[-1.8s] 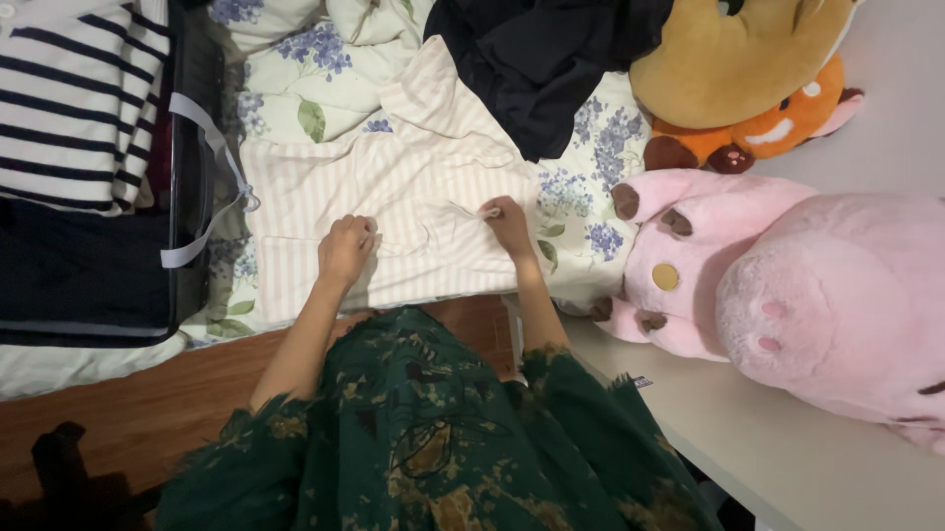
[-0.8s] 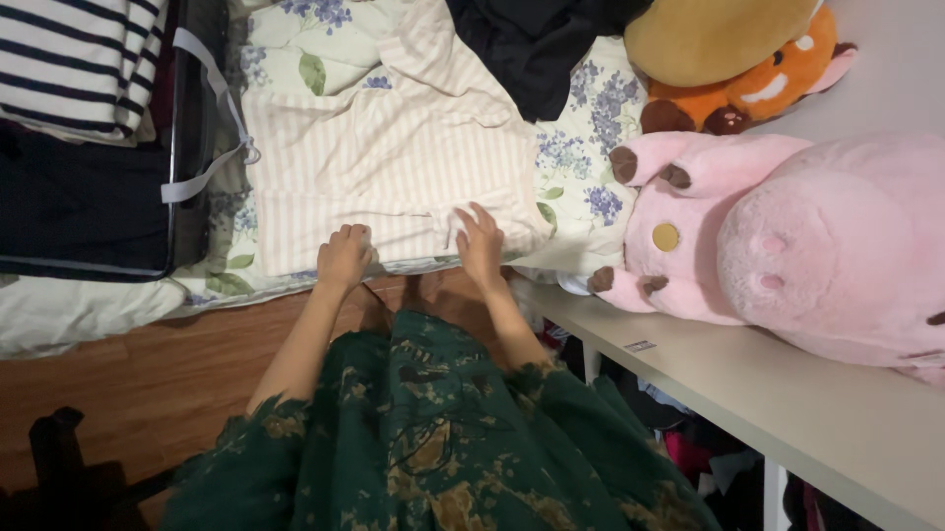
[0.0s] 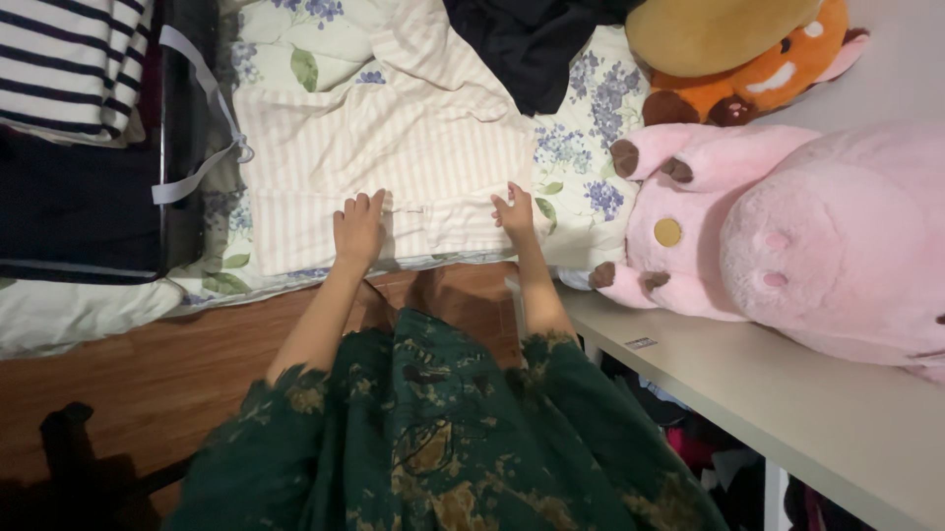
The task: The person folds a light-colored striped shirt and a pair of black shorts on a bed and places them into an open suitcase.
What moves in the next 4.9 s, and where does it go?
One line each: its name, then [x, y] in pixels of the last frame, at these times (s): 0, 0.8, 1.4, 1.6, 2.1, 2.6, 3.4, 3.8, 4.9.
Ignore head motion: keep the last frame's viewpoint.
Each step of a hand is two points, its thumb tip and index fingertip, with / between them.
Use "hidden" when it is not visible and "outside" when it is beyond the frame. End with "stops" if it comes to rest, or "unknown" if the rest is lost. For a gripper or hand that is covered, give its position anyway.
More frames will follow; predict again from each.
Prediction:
cream and pale pink striped shirt: [396, 159] [384, 158] [365, 142] [370, 147] [363, 141] [370, 184] [378, 195] [390, 194] [397, 198]
left hand: [377, 228]/[379, 195] [355, 232]/[348, 187] [277, 126]/[263, 76] [268, 120]/[260, 79] [229, 87]/[222, 90] [250, 165]/[262, 150] [254, 204]/[257, 191] [266, 189]/[271, 169] [291, 181]/[293, 155]
right hand: [490, 192]/[505, 179] [448, 217]/[460, 180] [415, 47]/outside [400, 35]/outside [465, 25]/[469, 8] [439, 172]/[440, 155] [469, 193]/[473, 190] [513, 180]/[522, 170] [532, 146]/[542, 130]

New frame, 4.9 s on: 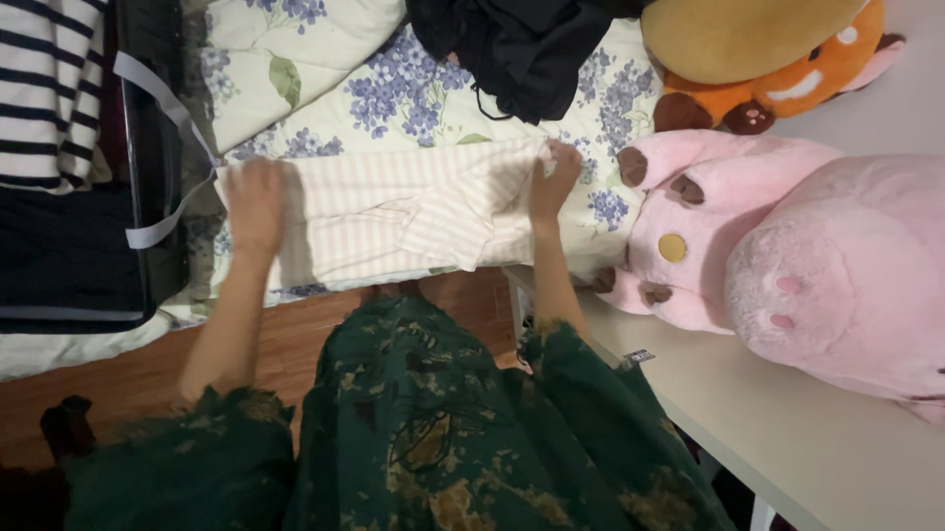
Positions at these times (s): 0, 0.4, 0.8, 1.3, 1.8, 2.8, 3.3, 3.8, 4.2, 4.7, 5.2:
cream and pale pink striped shirt: [391, 211] [384, 203] [387, 201] [387, 201] [386, 208] [381, 214] [376, 218] [367, 218] [364, 218] [360, 215] [356, 209]
left hand: [277, 196]/[279, 169] [395, 240]/[410, 212] [395, 236]/[408, 215] [406, 235]/[410, 226] [413, 194]/[405, 175] [405, 200]/[409, 175] [423, 229]/[421, 190] [421, 238]/[406, 193] [415, 241]/[410, 202] [412, 248]/[407, 210] [338, 255]/[312, 224]
right hand: [535, 163]/[546, 147] [477, 254]/[458, 219] [480, 258]/[466, 241] [477, 237]/[476, 232] [478, 188]/[484, 191] [480, 203]/[478, 179] [466, 221]/[478, 191] [506, 182]/[528, 172] [498, 186]/[521, 175] [506, 202]/[519, 191] [476, 222]/[479, 207]

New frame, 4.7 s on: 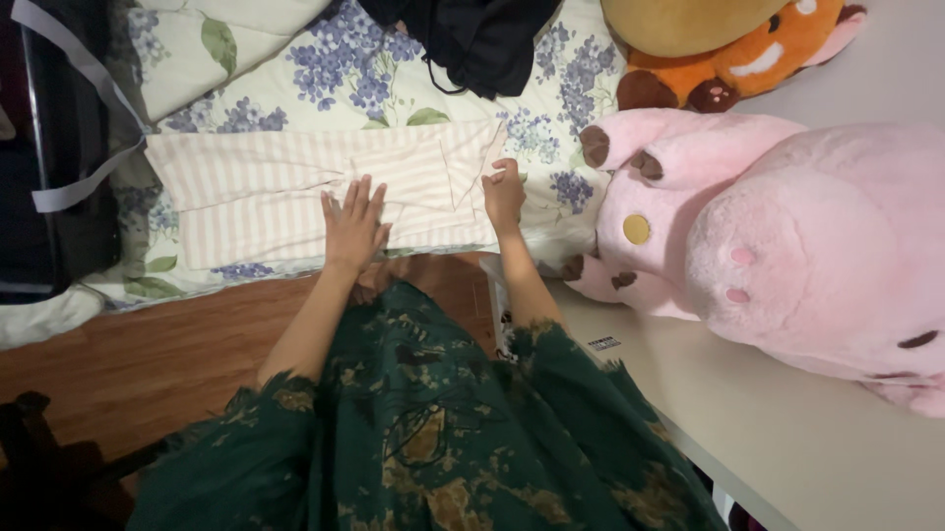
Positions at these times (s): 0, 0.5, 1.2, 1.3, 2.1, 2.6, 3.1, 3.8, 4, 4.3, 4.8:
cream and pale pink striped shirt: [334, 195] [326, 188] [316, 183] [323, 179] [312, 168] [318, 167] [359, 168] [443, 166] [458, 166] [471, 169] [485, 156]
left hand: [387, 226]/[380, 186] [311, 234]/[281, 202] [220, 232]/[171, 199] [211, 221]/[159, 188] [183, 163]/[141, 126] [176, 138]/[149, 114] [235, 127]/[223, 92] [427, 126]/[438, 111] [478, 125]/[490, 113] [518, 124]/[533, 110] [469, 169]/[492, 132]
right hand: [483, 179]/[496, 166] [452, 197]/[454, 182] [353, 208]/[346, 200] [328, 216]/[322, 193] [179, 245]/[168, 231] [194, 231]/[190, 220] [248, 231]/[250, 220] [429, 222]/[434, 211] [477, 218]/[485, 207] [515, 212]/[523, 201] [499, 175]/[517, 148]

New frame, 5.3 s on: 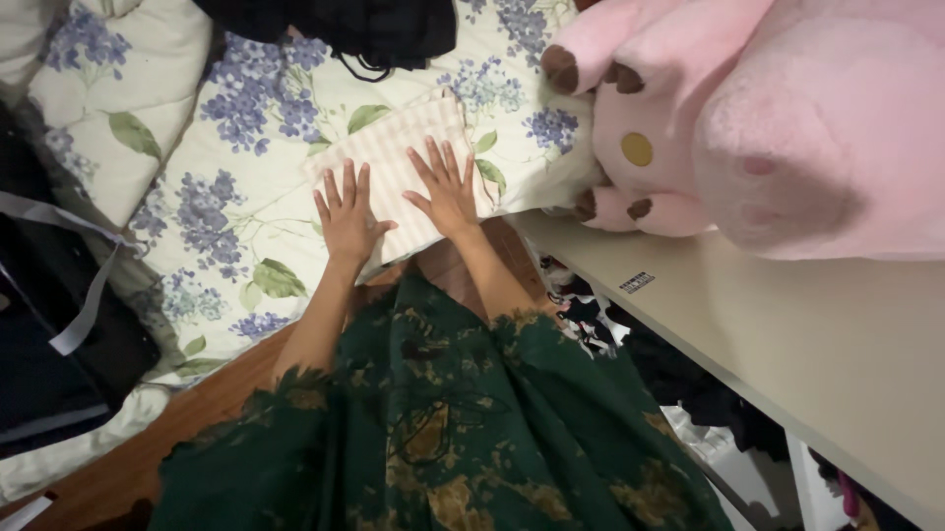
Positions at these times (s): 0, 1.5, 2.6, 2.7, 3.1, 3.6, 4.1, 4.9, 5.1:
cream and pale pink striped shirt: [393, 177] [381, 187] [387, 190] [386, 187] [386, 189] [398, 240] [384, 271] [269, 410] [199, 514]
left hand: [397, 228]/[363, 166] [293, 189]/[288, 181] [273, 178]/[273, 165] [287, 187]/[271, 175] [344, 227]/[337, 221] [375, 267]/[356, 228] [437, 397]/[438, 365] [204, 489]/[208, 444] outside
right hand: [404, 195]/[411, 151] [347, 281]/[339, 242] [351, 282]/[339, 243] [353, 281]/[342, 242] [372, 276]/[349, 249] [455, 248]/[462, 212] [448, 240]/[417, 222] [315, 357]/[269, 371] [228, 416]/[200, 417]

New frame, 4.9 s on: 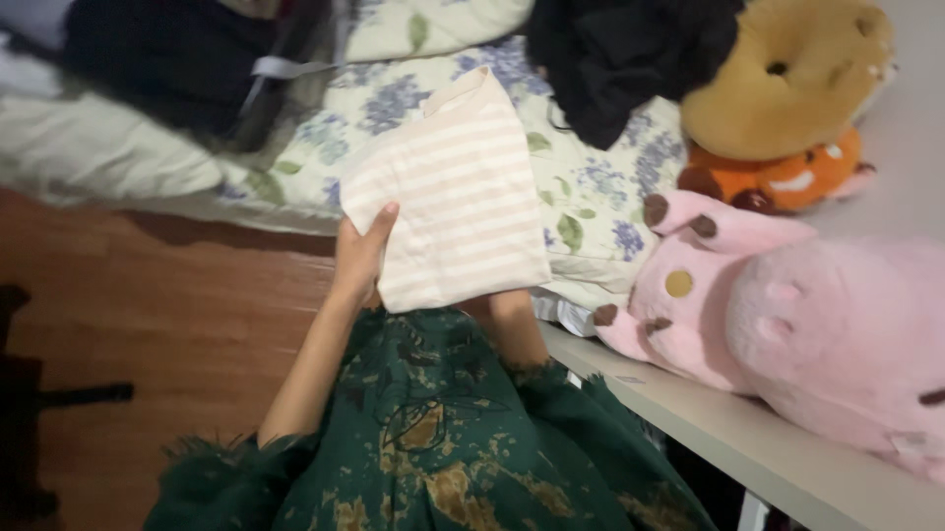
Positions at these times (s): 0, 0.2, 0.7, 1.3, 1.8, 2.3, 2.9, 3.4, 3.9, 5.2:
cream and pale pink striped shirt: [450, 204] [368, 221] [259, 266] [223, 255] [210, 198] [217, 134] [145, 29] outside outside outside
left hand: [393, 207]/[389, 192] [286, 232]/[287, 215] [48, 328]/[48, 323] outside outside outside outside outside outside outside
right hand: [500, 198]/[452, 187] [444, 179]/[398, 172] [239, 242]/[244, 210] [162, 221]/[155, 216] [128, 117]/[118, 114] [122, 7]/outside outside outside outside outside

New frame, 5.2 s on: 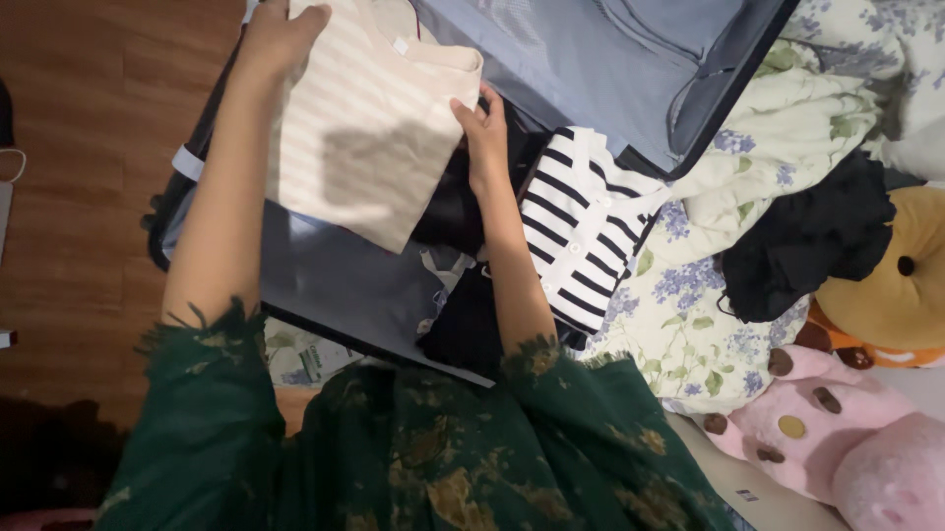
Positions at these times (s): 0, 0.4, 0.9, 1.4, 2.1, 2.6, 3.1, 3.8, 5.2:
cream and pale pink striped shirt: [369, 122] [374, 120] [369, 100] [365, 65] [366, 70] [384, 49] [384, 49] [384, 49] hidden
left hand: [323, 10]/[322, 0] [328, 0]/outside [371, 92]/[374, 37] [358, 115]/[351, 59] [346, 148]/[307, 86] [377, 240]/[365, 194] [490, 352]/[491, 345] [594, 468]/[595, 447] [608, 497]/[619, 459]
right hand: [456, 103]/[473, 83] [465, 116]/[511, 73] [372, 156]/[411, 107] [362, 186]/[379, 138] [367, 243]/[378, 169] [410, 269]/[399, 242] [526, 350]/[528, 344] [639, 475]/[644, 473] outside

